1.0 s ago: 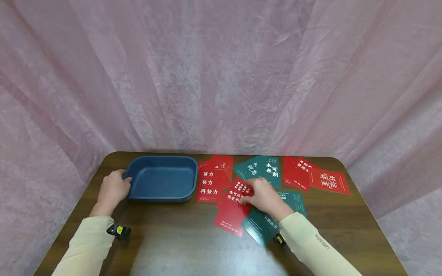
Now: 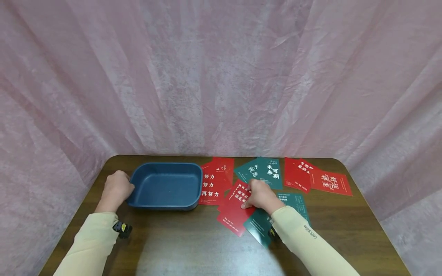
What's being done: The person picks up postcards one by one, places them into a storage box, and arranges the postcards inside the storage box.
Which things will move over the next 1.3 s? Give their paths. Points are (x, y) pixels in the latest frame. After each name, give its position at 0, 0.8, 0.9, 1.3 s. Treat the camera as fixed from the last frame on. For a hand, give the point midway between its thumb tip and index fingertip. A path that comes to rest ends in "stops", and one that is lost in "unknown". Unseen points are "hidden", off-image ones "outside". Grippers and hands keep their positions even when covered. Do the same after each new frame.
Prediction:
red postcard with two lines of white text (你可以哭): (238, 212) (240, 204) (240, 202) (239, 188)
right hand: (243, 197) (247, 193) (247, 191) (250, 179)

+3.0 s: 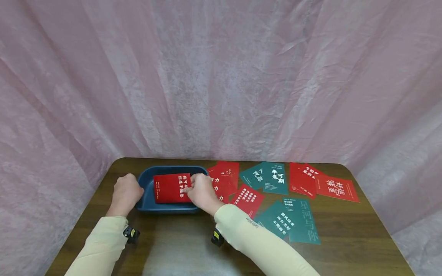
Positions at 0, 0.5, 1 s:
red postcard with two lines of white text (你可以哭): (173, 189) (171, 196) (167, 198)
right hand: (185, 189) (181, 194) (180, 197)

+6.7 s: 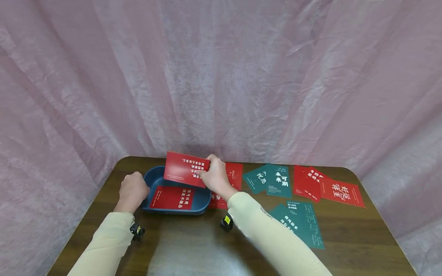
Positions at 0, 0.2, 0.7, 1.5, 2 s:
red postcard with four lines of small white text: (187, 169) (181, 174) (172, 187) (171, 197) (171, 198)
right hand: (198, 167) (192, 171) (183, 181) (181, 196) (182, 194)

